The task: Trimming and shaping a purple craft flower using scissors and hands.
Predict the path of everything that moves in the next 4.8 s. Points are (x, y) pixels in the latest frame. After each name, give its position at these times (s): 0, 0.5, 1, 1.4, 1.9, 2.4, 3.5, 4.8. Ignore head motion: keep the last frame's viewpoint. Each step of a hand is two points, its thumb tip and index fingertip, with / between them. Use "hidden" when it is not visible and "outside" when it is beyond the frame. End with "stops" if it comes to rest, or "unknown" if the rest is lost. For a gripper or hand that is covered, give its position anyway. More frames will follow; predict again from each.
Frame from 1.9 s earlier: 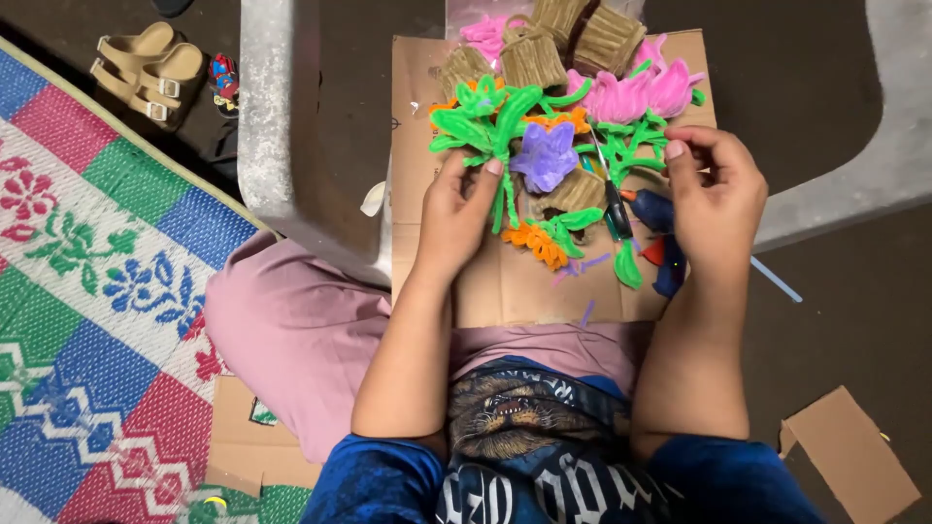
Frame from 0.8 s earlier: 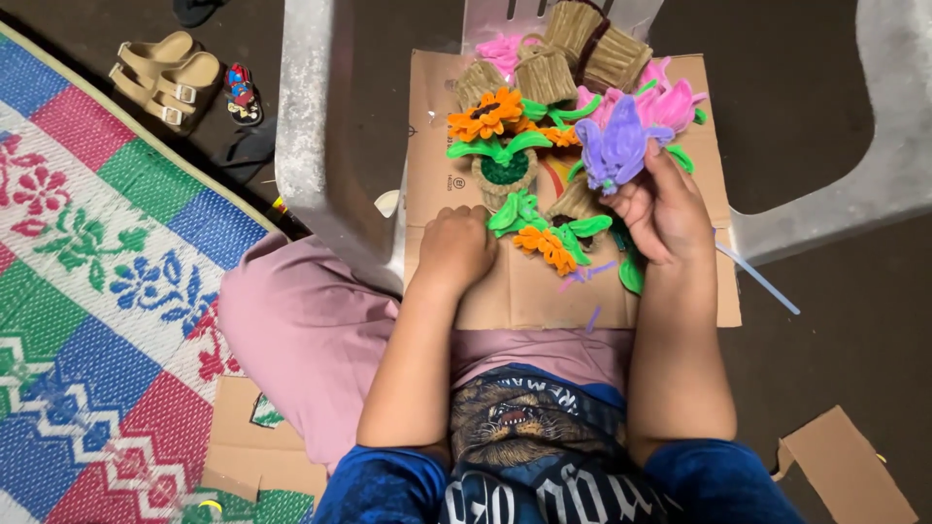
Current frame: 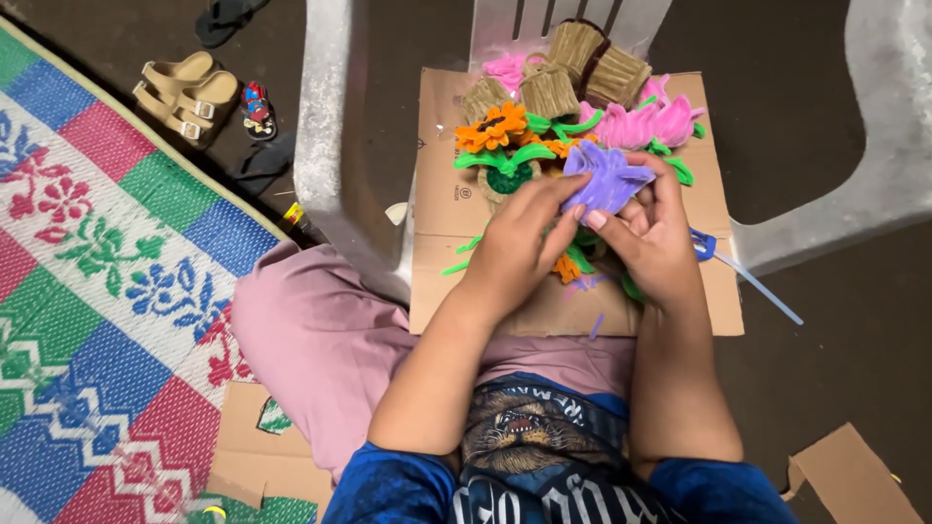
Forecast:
purple pipe-cleaner flower: (604, 179) (606, 182) (603, 190) (603, 190) (595, 186) (587, 176) (554, 152) (502, 137)
black-handled scissors: hidden hidden hidden hidden hidden hidden (627, 209) (559, 251)
left hand: (581, 209)/(588, 179) (576, 220)/(585, 186) (588, 220)/(581, 178) (598, 224)/(596, 168) (579, 212)/(578, 160) (579, 204)/(567, 141) (531, 171)/(523, 156) (475, 143)/(478, 127)
right hand: (591, 214)/(629, 156) (585, 215)/(646, 136) (591, 224)/(627, 152) (598, 222)/(638, 152) (586, 216)/(628, 181) (589, 210)/(610, 193) (641, 230)/(642, 214) (548, 306)/(549, 246)

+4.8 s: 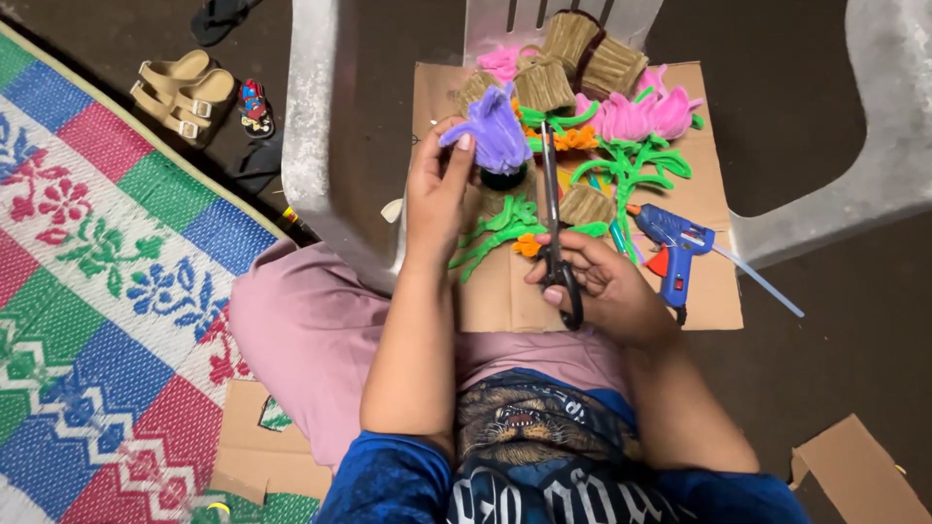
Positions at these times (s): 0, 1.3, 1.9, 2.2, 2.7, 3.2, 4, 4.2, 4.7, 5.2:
purple pipe-cleaner flower: (494, 132) (521, 151) (524, 150) (533, 156) (536, 160) (541, 159) (508, 148) (495, 139) (470, 136) (453, 144)
black-handled scissors: (555, 245) (580, 240) (587, 245) (589, 244) (592, 244) (592, 245) (559, 229) (549, 225) (524, 224) (508, 230)
left hand: (467, 139)/(470, 122) (505, 158)/(506, 142) (519, 160)/(512, 146) (522, 164)/(520, 153) (527, 167)/(521, 159) (530, 166)/(527, 158) (506, 169)/(498, 160) (487, 148)/(478, 128) (460, 141)/(456, 137) (447, 155)/(437, 151)
right hand: (545, 300)/(544, 240) (594, 294)/(579, 257) (589, 293)/(590, 249) (594, 295)/(591, 250) (595, 297)/(600, 250) (592, 299)/(591, 254) (558, 274)/(558, 229) (542, 260)/(543, 222) (520, 259)/(517, 221) (497, 262)/(499, 230)

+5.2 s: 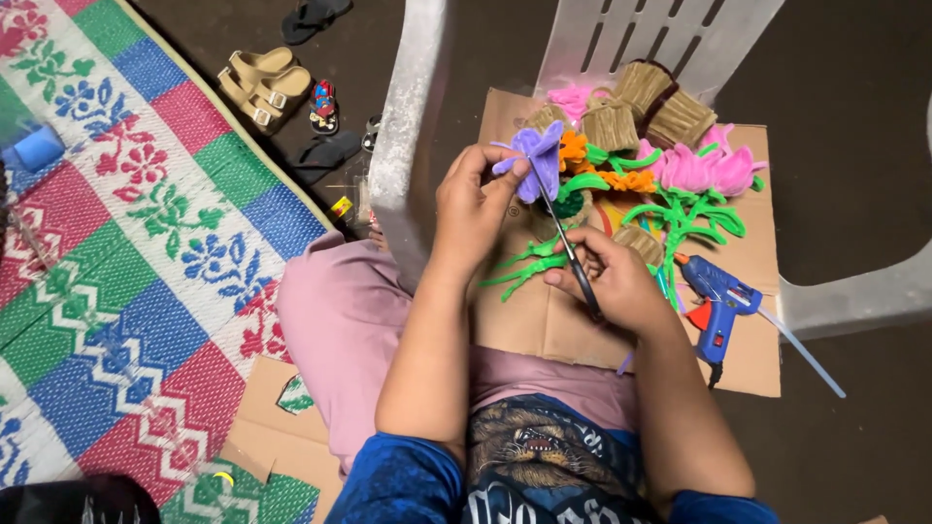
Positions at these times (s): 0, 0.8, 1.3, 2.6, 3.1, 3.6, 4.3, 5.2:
purple pipe-cleaner flower: (536, 160) (548, 162) (553, 169) (558, 173) (563, 176) (568, 176) (571, 178) (566, 171)
black-handled scissors: (568, 250) (573, 244) (575, 250) (578, 245) (580, 244) (579, 238) (581, 239) (580, 227)
left hand: (528, 169)/(518, 164) (532, 173)/(529, 162) (539, 173)/(534, 167) (549, 177)/(541, 173) (552, 179)/(544, 172) (556, 182)/(548, 175) (560, 186)/(552, 177) (555, 177)/(550, 165)
right hand: (552, 280)/(559, 249) (566, 279)/(562, 262) (559, 281)/(563, 255) (562, 284)/(566, 255) (564, 278)/(567, 252) (565, 275)/(567, 250) (566, 273)/(566, 250) (567, 257)/(568, 235)

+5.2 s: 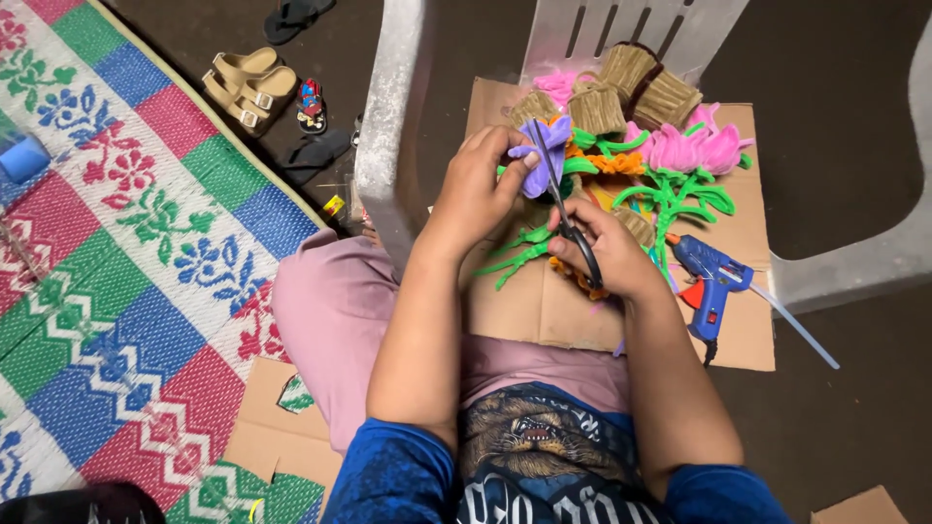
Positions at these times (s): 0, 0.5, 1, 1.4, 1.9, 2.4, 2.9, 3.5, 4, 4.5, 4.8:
purple pipe-cleaner flower: (543, 156) (550, 156) (552, 157) (555, 160) (560, 163) (563, 166) (567, 168) (583, 173) (593, 159) (574, 185) (575, 187)
black-handled scissors: (562, 213) (570, 214) (570, 211) (572, 210) (579, 207) (582, 210) (587, 211) (609, 205) (646, 186) (598, 191) (586, 199)
left hand: (533, 162)/(527, 151) (539, 163)/(536, 152) (538, 167)/(534, 155) (541, 169)/(537, 157) (546, 171)/(542, 160) (547, 172)/(544, 161) (551, 175)/(550, 163) (565, 178)/(564, 166) (567, 156)/(571, 137) (549, 182)/(547, 167) (548, 188)/(550, 182)
right hand: (551, 243)/(552, 222) (556, 242)/(554, 220) (558, 240)/(557, 218) (557, 240)/(554, 220) (560, 242)/(557, 223) (560, 246)/(558, 226) (565, 246)/(564, 225) (578, 248)/(579, 228) (590, 220)/(597, 208) (583, 222)/(620, 214) (595, 237)/(602, 219)

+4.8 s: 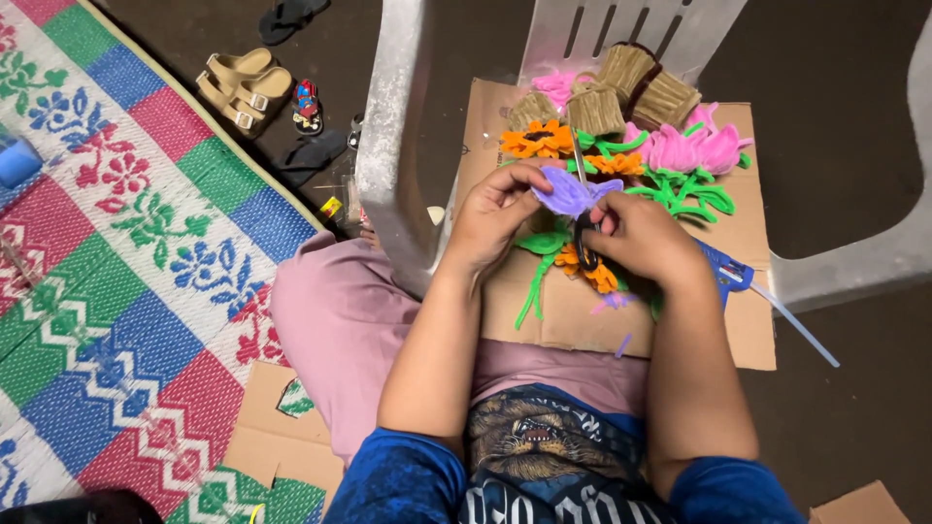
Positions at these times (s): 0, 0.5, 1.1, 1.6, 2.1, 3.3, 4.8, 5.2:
purple pipe-cleaner flower: (572, 194) (586, 188) (590, 198) (590, 204) (588, 203) (594, 210) (588, 214) (598, 214)
left hand: (546, 194)/(548, 188) (535, 179)/(543, 146) (575, 201)/(576, 182) (565, 200)/(566, 180) (583, 216)/(587, 196) (585, 208)/(591, 197) (570, 202)/(570, 195) (568, 212)/(576, 212)
right hand: (592, 242)/(599, 225) (600, 201)/(594, 199) (586, 215)/(579, 220) (616, 213)/(603, 203) (617, 206)/(613, 200) (601, 206)/(611, 196) (576, 215)/(577, 204) (586, 222)/(578, 226)

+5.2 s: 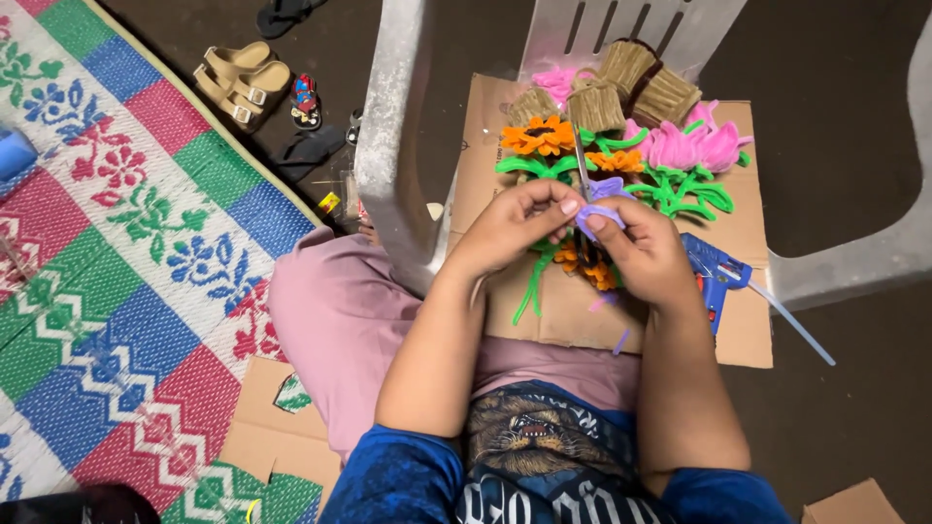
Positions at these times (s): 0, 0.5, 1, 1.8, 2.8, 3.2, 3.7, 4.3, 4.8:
purple pipe-cleaner flower: (600, 210) (603, 203) (601, 204) (597, 216) (600, 208) (599, 204) (622, 199) (615, 192) (602, 205)
left hand: (570, 207)/(578, 207) (584, 203)/(579, 193) (589, 213)/(586, 197) (589, 236)/(594, 200) (589, 227)/(584, 222) (595, 217)/(579, 228) (611, 217)/(600, 233) (601, 217)/(587, 215) (588, 210)/(587, 198)
right hand: (587, 217)/(580, 222) (596, 212)/(590, 213) (602, 201)/(592, 209) (613, 207)/(592, 207) (640, 192)/(610, 195) (624, 186)/(589, 172) (638, 177)/(608, 179) (626, 189)/(604, 188) (613, 194)/(596, 205)

